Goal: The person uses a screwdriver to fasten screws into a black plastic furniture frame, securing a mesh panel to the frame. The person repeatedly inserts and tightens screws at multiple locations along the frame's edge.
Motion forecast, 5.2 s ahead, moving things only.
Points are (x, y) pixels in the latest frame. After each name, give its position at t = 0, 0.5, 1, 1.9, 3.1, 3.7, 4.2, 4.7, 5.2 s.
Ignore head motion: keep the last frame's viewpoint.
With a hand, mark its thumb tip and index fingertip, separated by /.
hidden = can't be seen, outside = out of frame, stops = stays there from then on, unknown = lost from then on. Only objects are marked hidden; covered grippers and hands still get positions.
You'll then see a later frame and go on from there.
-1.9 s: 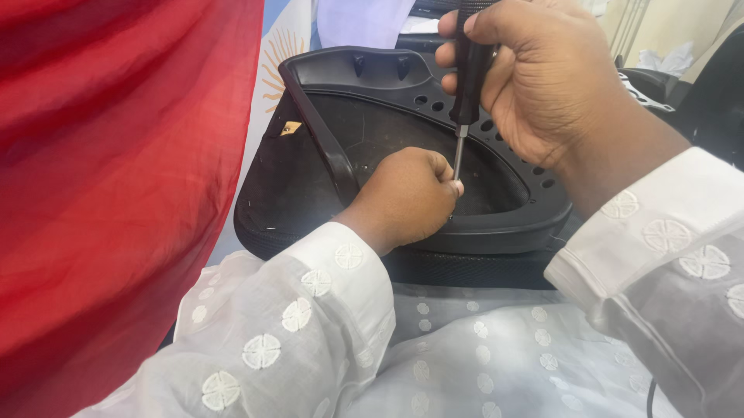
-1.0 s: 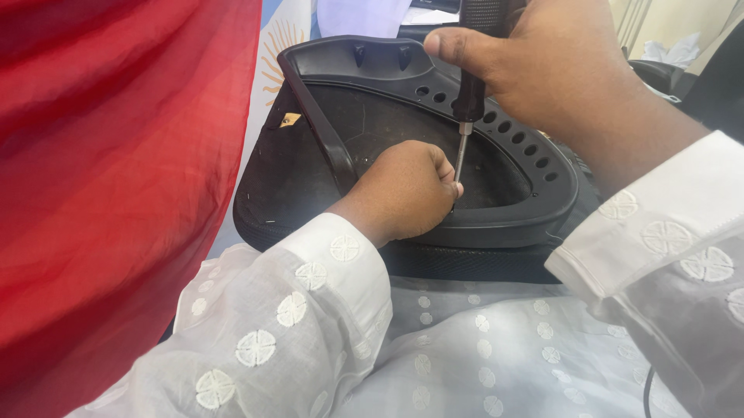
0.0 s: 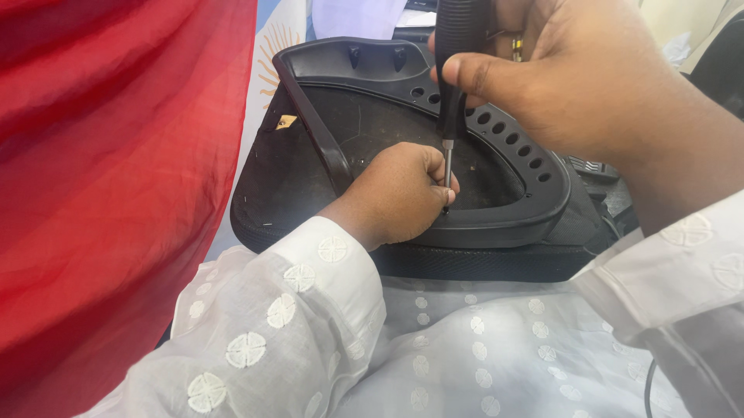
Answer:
black-handled screwdriver: (455, 91) (460, 83) (466, 90) (461, 100) (471, 115) (479, 115) (474, 130) (479, 112) (482, 113)
left hand: (449, 193)/(447, 202) (454, 195)/(439, 204) (455, 198)/(452, 203) (464, 199)/(449, 205) (459, 223)/(447, 231) (457, 218)/(458, 225) (464, 227)/(451, 239) (461, 230)/(450, 243) (457, 238)/(446, 248)
right hand: (451, 69)/(448, 40) (442, 89)/(443, 35) (457, 70)/(456, 25) (459, 103)/(447, 58) (454, 135)/(463, 107) (481, 125)/(455, 71) (443, 151)/(457, 93) (480, 116)/(463, 70) (452, 117)/(482, 64)

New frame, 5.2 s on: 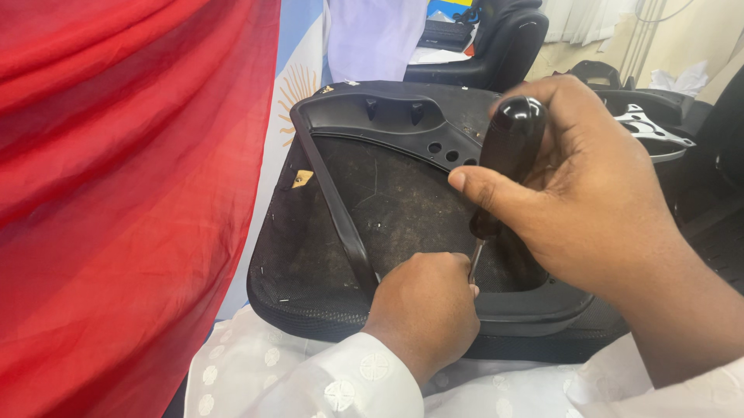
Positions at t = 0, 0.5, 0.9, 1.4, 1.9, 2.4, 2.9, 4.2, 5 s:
black-handled screwdriver: (500, 174) (497, 173) (507, 169) (494, 170) (488, 186) (483, 173) (490, 169) (607, 158) (467, 219)
black plastic armrest frame: (425, 209) (425, 209) (425, 209) (425, 209) (426, 210) (427, 211) (425, 211) (420, 215) (409, 206)
left hand: (475, 292)/(463, 301) (479, 293)/(464, 302) (476, 296)/(465, 305) (477, 289)/(462, 302) (475, 352)/(446, 326) (478, 349)/(452, 312) (475, 347)/(452, 317) (428, 346)/(418, 288) (385, 191)/(445, 211)
right hand: (469, 178)/(499, 126) (490, 189)/(477, 138) (481, 176)/(514, 138) (487, 187)/(479, 81) (492, 209)/(473, 101) (467, 192)/(505, 86) (489, 194)/(495, 72) (623, 137)/(647, 123) (456, 262)/(460, 253)

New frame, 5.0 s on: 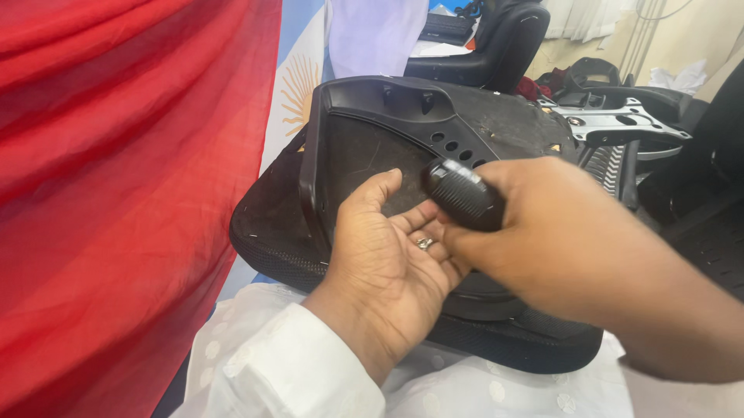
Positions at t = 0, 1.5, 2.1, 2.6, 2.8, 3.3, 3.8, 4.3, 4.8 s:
black-handled screwdriver: (471, 200) (511, 172) (509, 148) (520, 148) (485, 181) (505, 208) (497, 216) (502, 222) (548, 265)
small metal screw: hidden (467, 209) (479, 186) (487, 180) hidden hidden hidden hidden hidden
left hand: (391, 171)/(449, 193) (463, 205)/(464, 218) (447, 195)/(447, 211) (390, 213)/(398, 228) (399, 229)/(406, 241) (478, 272)/(456, 265) (477, 312)/(454, 292) (480, 306)/(457, 278) (475, 313)/(452, 298)
right hand: (460, 241)/(463, 234) (477, 212)/(484, 198) (494, 202)/(488, 187) (493, 184)/(482, 180) (469, 214)/(467, 215) (506, 248)/(502, 243) (492, 255)/(495, 247) (508, 255)/(511, 253) (576, 290)/(513, 273)

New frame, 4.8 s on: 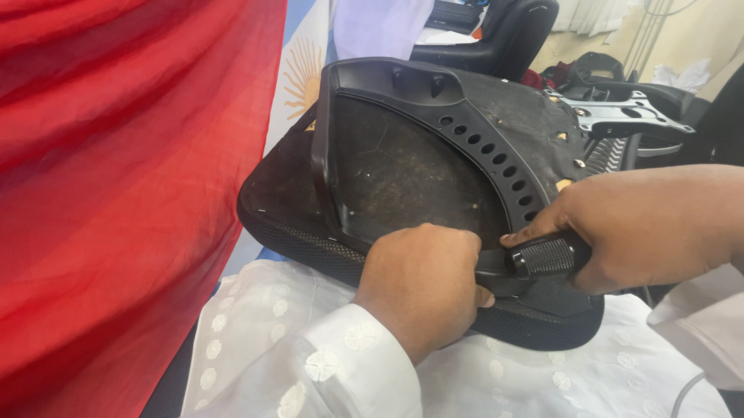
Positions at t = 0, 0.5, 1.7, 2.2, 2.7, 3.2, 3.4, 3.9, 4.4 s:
black-handled screwdriver: (558, 255) (519, 275) (525, 269) (535, 230) (528, 109) (503, 121) (494, 129) (491, 131) (506, 119)
left hand: (485, 300)/(462, 286) (443, 312)/(436, 271) (480, 307)/(450, 266) (478, 304)/(447, 260) (479, 227)/(481, 220) (479, 229)/(482, 232) (479, 235)/(481, 238) (475, 237)/(478, 239) (483, 238)/(481, 234)
right hand: (587, 280)/(522, 263) (538, 300)/(473, 259) (518, 299)/(478, 255) (530, 267)/(508, 223) (544, 45)/(524, 56) (496, 69)/(499, 37) (482, 85)/(477, 54) (478, 89)/(475, 54) (453, 125)/(490, 69)

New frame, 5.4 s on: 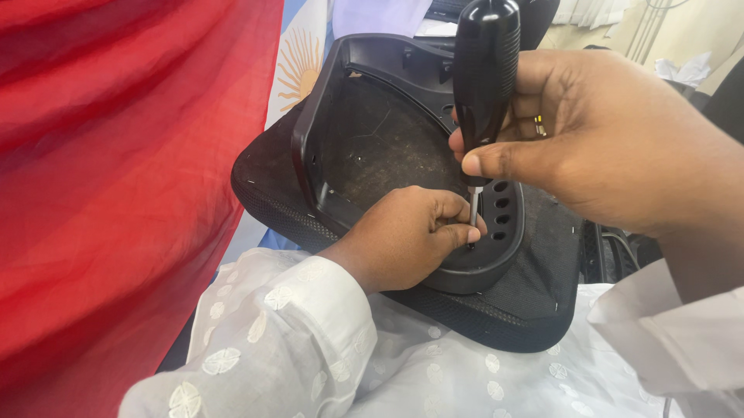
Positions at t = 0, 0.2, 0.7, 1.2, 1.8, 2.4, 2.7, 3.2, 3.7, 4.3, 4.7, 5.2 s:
black-handled screwdriver: (481, 116) (487, 118) (469, 118) (496, 111) (505, 108) (496, 109) (501, 105) (527, 90) (509, 103) (517, 103) (517, 95) (514, 104)
left hand: (475, 237)/(477, 234) (480, 253)/(468, 243) (485, 244)/(468, 236) (479, 300)/(447, 253) (501, 300)/(446, 264) (498, 297)/(454, 263) (498, 295)/(454, 266) (495, 299)/(443, 266) (494, 300)/(444, 270) (491, 302)/(444, 263) stops
right hand: (469, 166)/(448, 131) (459, 171)/(474, 115) (481, 159)/(441, 127) (478, 165)/(465, 124) (471, 173)/(497, 144) (506, 126)/(490, 2) (510, 141)/outside (500, 105)/(538, 12) (517, 112)/(493, 2) (519, 105)/(493, 53) (499, 115)/(509, 30) (483, 116)/(486, 56)

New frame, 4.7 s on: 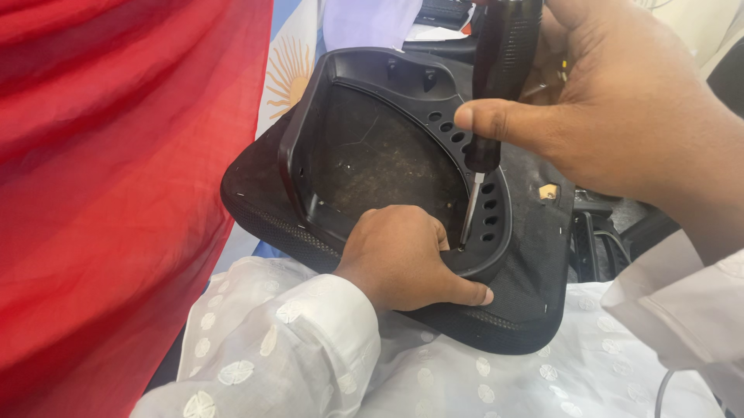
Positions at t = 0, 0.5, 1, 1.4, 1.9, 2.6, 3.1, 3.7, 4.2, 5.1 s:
black-handled screwdriver: (494, 99) (490, 108) (484, 111) (481, 114) (483, 113) (485, 113) (496, 112) (458, 124) (647, 109) (588, 223)
black plastic armrest frame: (394, 167) (393, 169) (392, 170) (392, 167) (394, 169) (390, 164) (390, 168) (388, 166) (372, 168) (373, 160)
small metal screw: (460, 247) (462, 248) (461, 248) (460, 249) (458, 249) (456, 253) (457, 254) (455, 256) (428, 245) hidden
left hand: (477, 303)/(430, 271) (480, 305)/(431, 267) (481, 305)/(432, 268) (480, 305)/(431, 273) (478, 304)/(429, 275) (475, 308)/(430, 269) (476, 309)/(430, 277) (474, 312)/(433, 280) (432, 300)/(405, 265) (414, 277)/(392, 237)
right hand: (478, 119)/(484, 38) (460, 121)/(461, 63) (461, 126)/(463, 58) (482, 145)/(481, 54) (487, 129)/(466, 1) (465, 128)/outside (474, 134)/outside (475, 147)/(446, 17) (683, 81)/(673, 81) (568, 165)/(563, 173)

